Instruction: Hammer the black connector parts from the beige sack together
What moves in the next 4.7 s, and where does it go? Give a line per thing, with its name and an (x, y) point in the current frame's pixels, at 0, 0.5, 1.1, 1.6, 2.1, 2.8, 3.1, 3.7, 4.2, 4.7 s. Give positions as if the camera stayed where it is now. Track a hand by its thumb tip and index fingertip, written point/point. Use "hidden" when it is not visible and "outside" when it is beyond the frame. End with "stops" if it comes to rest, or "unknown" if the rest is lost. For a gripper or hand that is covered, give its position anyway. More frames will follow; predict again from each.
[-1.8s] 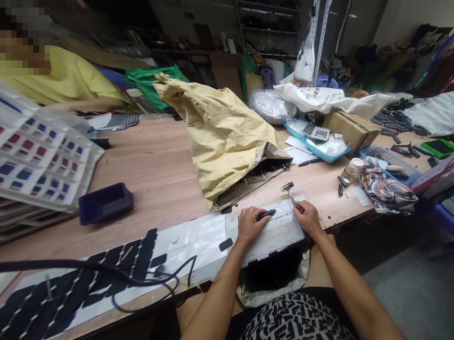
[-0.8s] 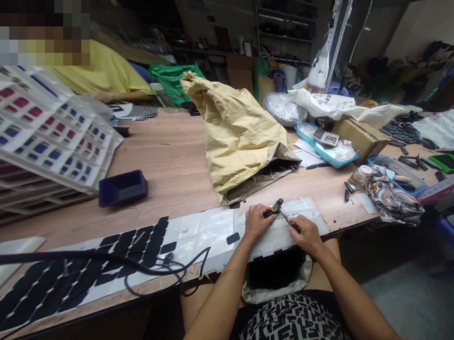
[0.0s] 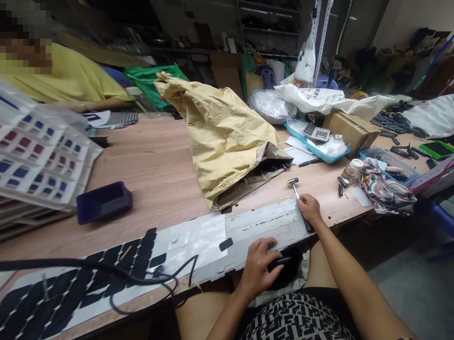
small hammer with yellow tip: (298, 197) (297, 197) (297, 197) (297, 197) (298, 197) (288, 220) (282, 222) (296, 208) stops
black connector: hidden hidden (276, 173) (269, 211) (270, 213) (268, 213) (267, 213) (270, 214) (271, 246) hidden
left hand: (278, 262)/(281, 255) (269, 197)/(269, 196) (273, 168)/(272, 170) (268, 217)/(265, 217) (273, 215)/(270, 213) (273, 214)/(272, 210) (273, 214)/(272, 212) (273, 217)/(272, 215) (280, 245)/(278, 239) (268, 158)/(262, 144)
right hand: (300, 200)/(299, 205) (299, 200)/(298, 205) (299, 200)/(296, 202) (299, 199)/(299, 205) (300, 200)/(298, 204) (293, 226)/(288, 221) (289, 228)/(284, 223) (297, 212)/(294, 210) stops

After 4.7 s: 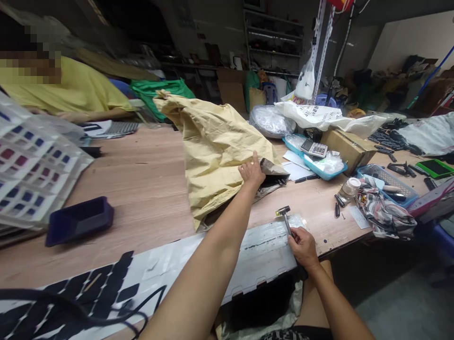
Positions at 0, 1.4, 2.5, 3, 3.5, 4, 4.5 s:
small hammer with yellow tip: (289, 231) (295, 227) (294, 228) (284, 243) (278, 245) (296, 221) (300, 220)
black connector: hidden hidden (264, 233) (264, 232) (263, 231) (264, 233) (274, 298)
left hand: (263, 174)/(258, 159) (258, 186)/(256, 176) (267, 234)/(266, 231) (267, 234)/(267, 229) (266, 234)/(267, 228) (266, 233)/(266, 229) (273, 301)/(276, 292)
right hand: (291, 235)/(287, 233) (295, 232)/(291, 228) (294, 232)/(291, 229) (288, 251)/(283, 245) (284, 254)/(278, 248) (296, 225)/(295, 222) (300, 224)/(298, 221)

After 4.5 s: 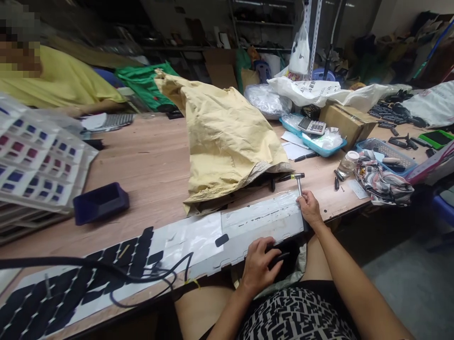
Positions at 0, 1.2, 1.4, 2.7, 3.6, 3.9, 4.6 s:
small hammer with yellow tip: (301, 194) (298, 196) (297, 198) stops
left hand: (279, 260)/(281, 253) (272, 227)/(270, 220) (271, 226)/(270, 220) (269, 222)/(268, 219) stops
right hand: (300, 198)/(299, 195) (297, 200)/(297, 196) (296, 202)/(297, 197) (293, 205)/(291, 201) (293, 204)/(294, 200) (291, 201)/(293, 198) (291, 203)/(294, 194)

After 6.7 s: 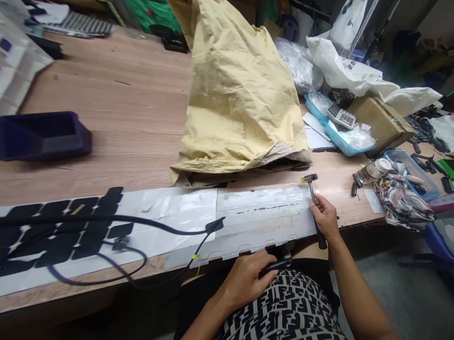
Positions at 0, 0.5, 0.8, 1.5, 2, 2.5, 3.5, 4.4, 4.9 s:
small hammer with yellow tip: (314, 202) (316, 203) (318, 203) (317, 204) (306, 217) (296, 230) (308, 208) stops
black connector: hidden (301, 168) (302, 169) (277, 200) (273, 210) (274, 211) (274, 272) hidden hidden
left hand: (274, 267)/(278, 264) (294, 251)/(297, 244) (302, 177)/(303, 172) (281, 200)/(279, 198) (277, 213)/(276, 208) (277, 213)/(279, 208) (279, 268)/(281, 267) (241, 168)/(234, 168) (268, 203)/(265, 199)
right hand: (310, 203)/(309, 195) (312, 203)/(312, 194) (315, 203)/(315, 194) (314, 204)/(313, 194) (306, 224)/(304, 210) (299, 238)/(293, 224) (306, 210)/(304, 200) stops

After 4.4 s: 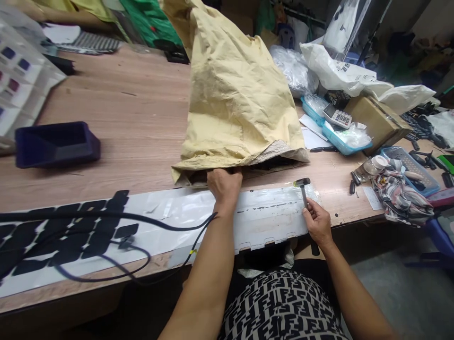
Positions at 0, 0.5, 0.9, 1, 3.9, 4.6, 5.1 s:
small hammer with yellow tip: (306, 207) (306, 207) (304, 215) (298, 222) (308, 207) stops
black connector: hidden (263, 201) (274, 211) (273, 211) hidden hidden hidden
bunch of black connectors: hidden hidden hidden hidden (258, 157) (246, 163) (248, 166)
left hand: (240, 168)/(233, 169) (266, 202)/(264, 198) (276, 213)/(276, 208) (276, 214)/(275, 208) (255, 140)/(248, 117) (223, 137)/(221, 131) (251, 147)/(244, 140)
right hand: (304, 209)/(303, 199) (304, 209)/(303, 199) (303, 221)/(300, 208) (301, 230)/(295, 215) (306, 210)/(304, 200) stops

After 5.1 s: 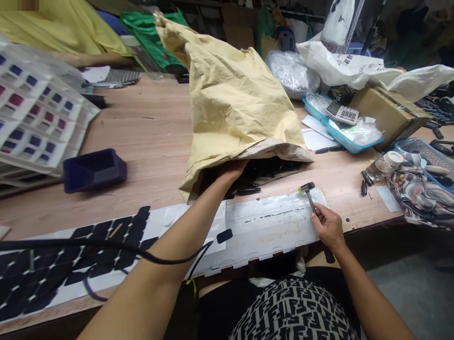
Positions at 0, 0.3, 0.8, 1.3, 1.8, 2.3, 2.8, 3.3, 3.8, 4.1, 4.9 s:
small hammer with yellow tip: (314, 211) (315, 211) (314, 211) (315, 211) (314, 212) (316, 214) (306, 236) (295, 238) (317, 212) (313, 214) (312, 215)
black connector: (248, 191) (248, 191) (248, 191) (248, 191) (247, 213) (283, 216) (283, 217) (283, 216) (284, 218) (292, 280) hidden
bunch of black connectors: (254, 174) (259, 183) (256, 187) stops
left hand: (254, 155)/(248, 148) (264, 165)/(252, 159) (250, 179)/(247, 169) (267, 297)/(274, 290) (247, 219)/(241, 208) (282, 221)/(282, 217) (282, 220)/(281, 216) (281, 220)/(281, 217) (282, 224)/(282, 220) (291, 281)/(293, 278) (250, 208)/(254, 200)
right hand: (313, 214)/(311, 204) (314, 214)/(311, 203) (313, 214)/(311, 203) (313, 214)/(311, 204) (313, 215)/(311, 204) (315, 219)/(313, 207) (308, 242)/(300, 228) (298, 245)/(289, 231) (313, 214)/(311, 204) (310, 218)/(308, 206) (310, 218)/(308, 206)

